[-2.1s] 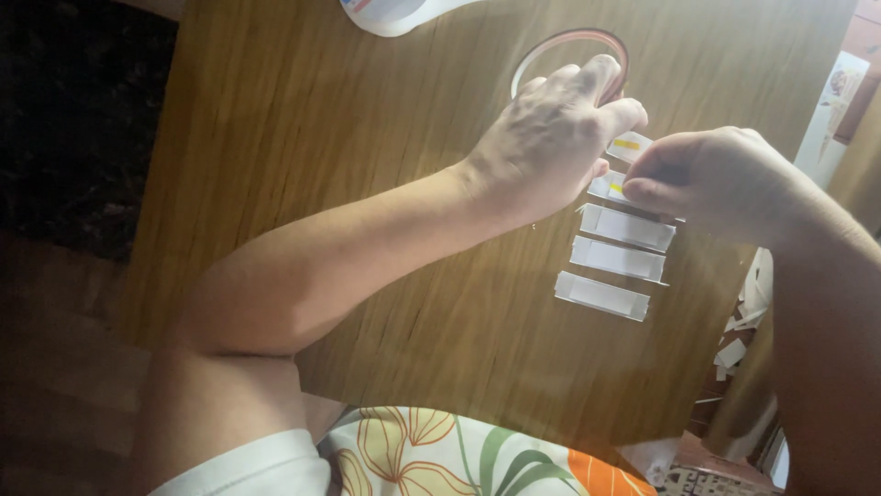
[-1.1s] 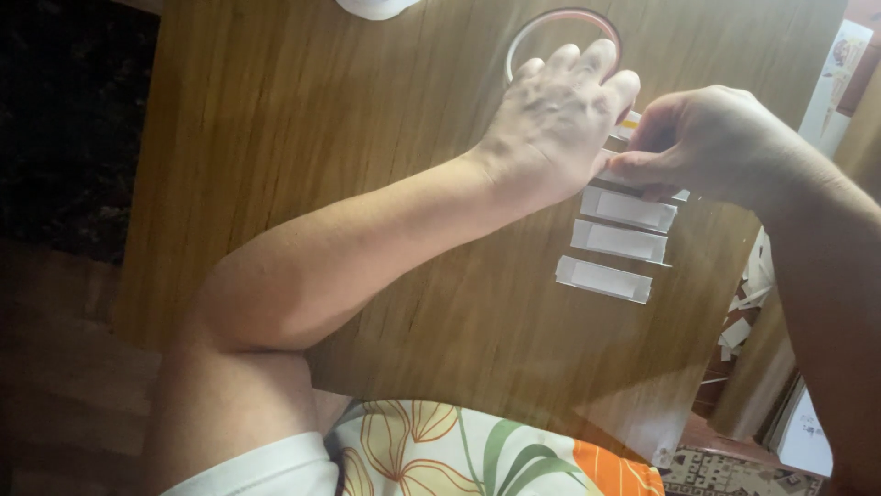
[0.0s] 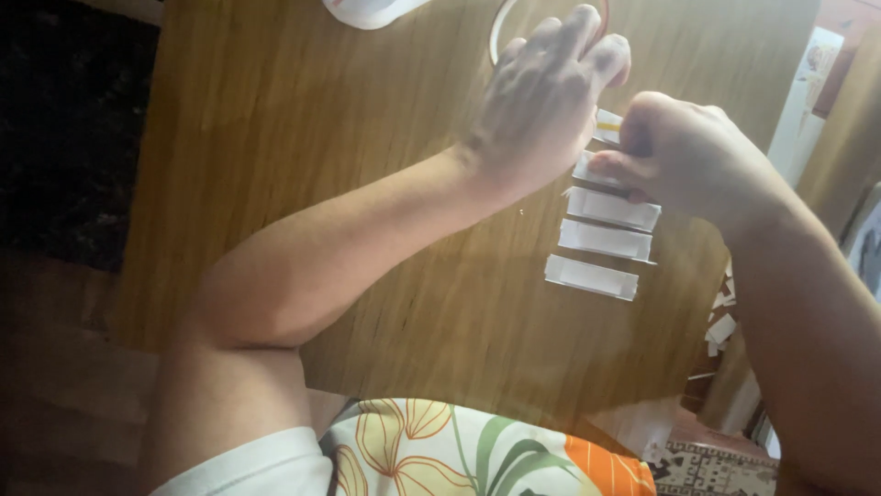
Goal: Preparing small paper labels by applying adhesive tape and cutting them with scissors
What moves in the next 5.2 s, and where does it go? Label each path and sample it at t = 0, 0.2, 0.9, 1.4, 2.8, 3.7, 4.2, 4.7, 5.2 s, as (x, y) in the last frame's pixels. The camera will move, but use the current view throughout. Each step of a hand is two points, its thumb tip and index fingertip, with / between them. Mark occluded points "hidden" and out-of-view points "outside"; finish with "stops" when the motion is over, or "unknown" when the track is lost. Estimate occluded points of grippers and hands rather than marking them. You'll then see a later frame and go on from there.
thin roll of amber tape: (548, 34) (548, 35) (644, 62) (686, 121) (620, 113) (643, 132) (648, 99) (625, 86) (653, 100)
metal scissors: hidden outside outside outside outside outside (846, 318) (801, 398) outside
left hand: (562, 89)/(606, 78) (564, 103)/(606, 83) (617, 104)/(686, 16) (647, 160)/(737, 86) (663, 185)/(699, 135) (685, 139)/(668, 150) (665, 100)/(680, 108) (647, 89)/(663, 95) (700, 99)/(687, 110)
right hand: (594, 162)/(633, 169) (594, 165)/(631, 169) (693, 119)/(707, 133) (703, 136)/(729, 74) (721, 168)/(727, 174) (833, 266)/(876, 273) (825, 379)/(880, 384) (797, 457)/(826, 451) (875, 388)/(874, 347)

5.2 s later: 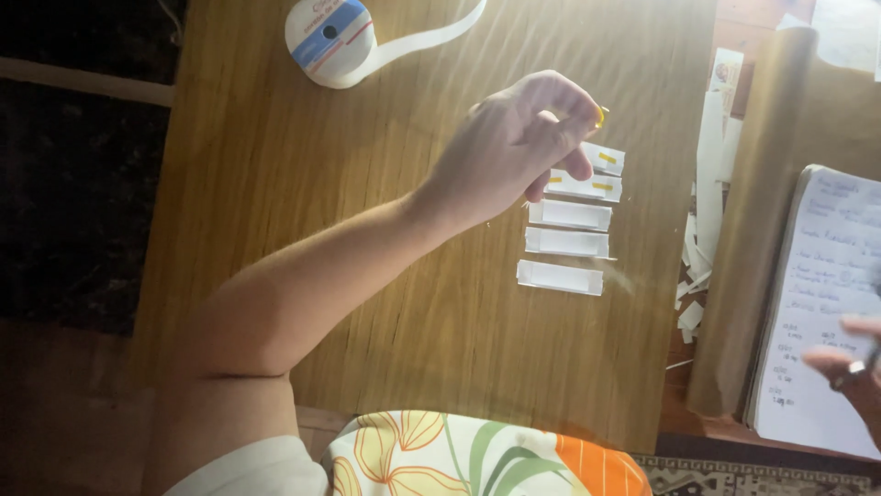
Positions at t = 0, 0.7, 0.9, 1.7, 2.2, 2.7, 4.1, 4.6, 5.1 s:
thin roll of amber tape: (564, 121) (577, 139) (573, 139) (563, 147) (558, 144) (567, 122) (577, 129) (572, 129) (576, 136)
metal scissors: (864, 361) (715, 221) (705, 218) (675, 209) (660, 205) (702, 202) hidden hidden hidden
left hand: (595, 116)/(595, 126) (609, 139)/(607, 150) (611, 145)/(610, 151) (606, 152)/(607, 154) (604, 157)/(602, 162) (589, 125)/(600, 104) (589, 183)/(603, 101) (575, 177)/(593, 100) (576, 189)/(599, 112)
right hand: (846, 366)/(841, 328) (704, 276)/(764, 276) (694, 270)/(757, 279) (670, 267)/(727, 263) (652, 259)/(711, 268) (692, 246)/(748, 267) unknown

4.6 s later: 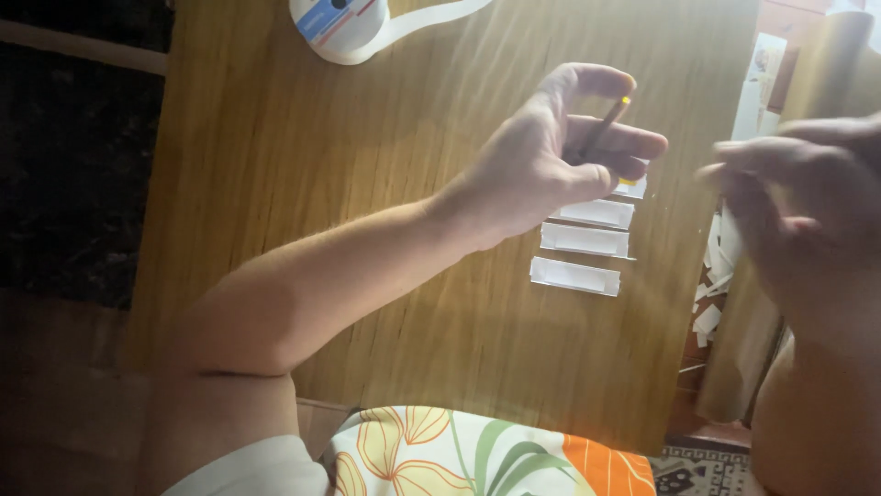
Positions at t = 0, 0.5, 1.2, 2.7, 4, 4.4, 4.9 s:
thin roll of amber tape: (603, 127) (607, 135) (561, 120) (570, 142) (557, 127) (564, 133) (564, 133)
small piece of yellow tape: (626, 182) hidden hidden (650, 209) (620, 213) stops
left hand: (603, 180)/(629, 94) (604, 194)/(635, 109) (571, 177)/(614, 112) (588, 199)/(626, 142) (578, 165)/(613, 139) (570, 178)/(615, 152) (564, 183)/(614, 154)
right hand: (715, 157)/(725, 161) (658, 146)/(659, 157) (646, 221)/(654, 232) (660, 212)/(659, 208) (621, 213)/(631, 226) stops

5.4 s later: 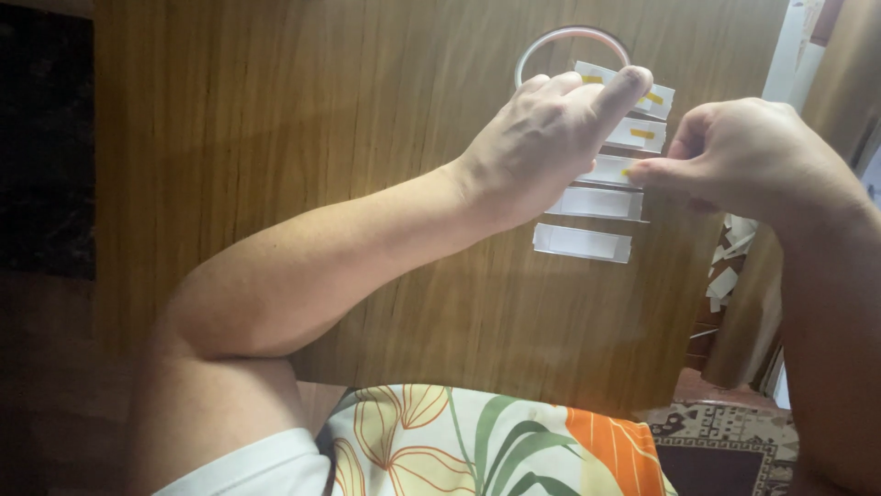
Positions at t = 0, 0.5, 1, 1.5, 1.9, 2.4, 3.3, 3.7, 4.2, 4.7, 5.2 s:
thin roll of amber tape: (573, 74) (569, 75) (571, 72) (576, 68) (627, 88) (622, 98) stops
left hand: (574, 134)/(629, 105) (570, 149)/(631, 94) (572, 147)/(632, 97) (594, 151)/(643, 71) (616, 137)/(690, 67) (640, 150)/(691, 89) (626, 153)/(689, 93) (627, 165)/(688, 101) (635, 166)/(692, 106) (642, 159)/(692, 96) (637, 144)/(679, 82)
right hand: (625, 174)/(682, 193) (730, 132)/(762, 132) (667, 210)/(632, 184) (660, 219)/(637, 184) (717, 122)/(756, 65) (668, 131)/(704, 112) (661, 129)/(710, 113) (676, 121)/(699, 96) (682, 116)/(709, 120) (690, 90)/(701, 107) (713, 98)/(724, 116)

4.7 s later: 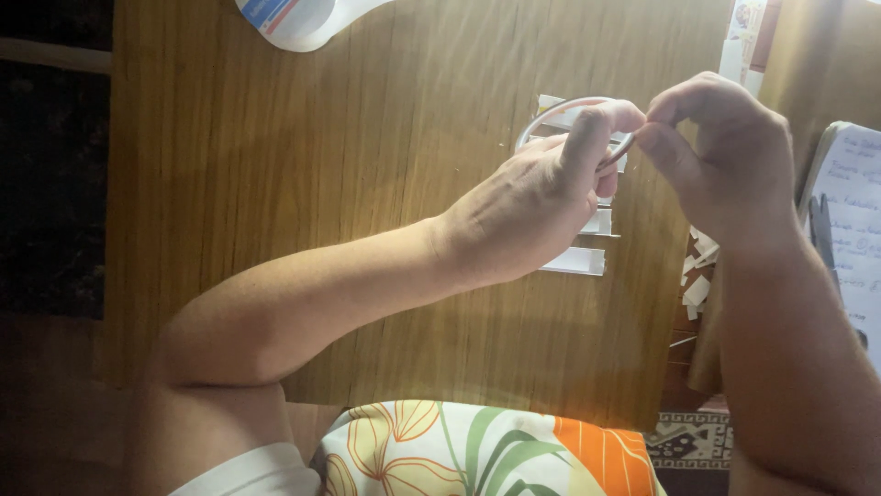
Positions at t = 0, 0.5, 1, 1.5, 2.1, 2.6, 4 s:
thin roll of amber tape: (577, 136) (573, 134) (568, 135) (571, 123) (567, 128) (563, 125) (562, 93)
left hand: (597, 181)/(630, 127) (589, 168)/(619, 115) (601, 170)/(617, 118) (589, 158)/(624, 84) (594, 135)/(598, 128) (590, 126)/(587, 137) (592, 98)/(600, 109)
right hand: (638, 120)/(649, 134) (656, 127)/(667, 142) (632, 134)/(633, 130) (633, 128)/(638, 136) (627, 115)/(637, 132) (872, 274)/(879, 268) (800, 298)/(831, 304)

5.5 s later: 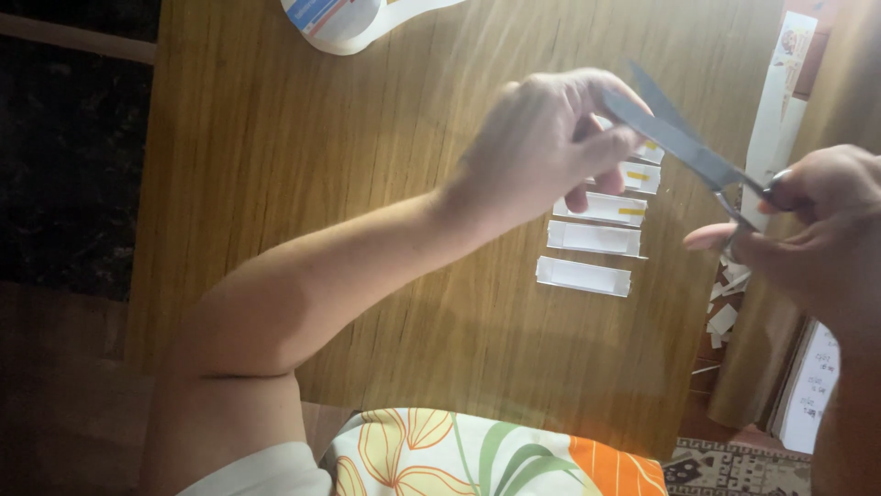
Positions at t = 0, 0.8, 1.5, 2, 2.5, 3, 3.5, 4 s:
thin roll of amber tape: (606, 121) (623, 125) (628, 131) (631, 117) (626, 85) (632, 83) (622, 100) (621, 106)
metal scissors: (713, 168) (830, 194) (871, 318) (874, 320) outside stops
small piece of yellow tape: hidden hidden hidden hidden (651, 177) (650, 179) (665, 165) (660, 174)
left hand: (634, 129)/(647, 132) (615, 139)/(659, 123) (676, 150)/(666, 115) (670, 181)/(667, 98) (662, 148)/(660, 88) (671, 152)/(666, 92) (671, 148)/(655, 82) (671, 157)/(655, 84)
right hand: (688, 245)/(774, 224) (785, 261)/(857, 238) (843, 373)/(862, 386) (773, 235)/(786, 231) (624, 229)/(654, 199) (663, 192)/(671, 199) (686, 181)/(712, 173) (667, 155)/(677, 165)

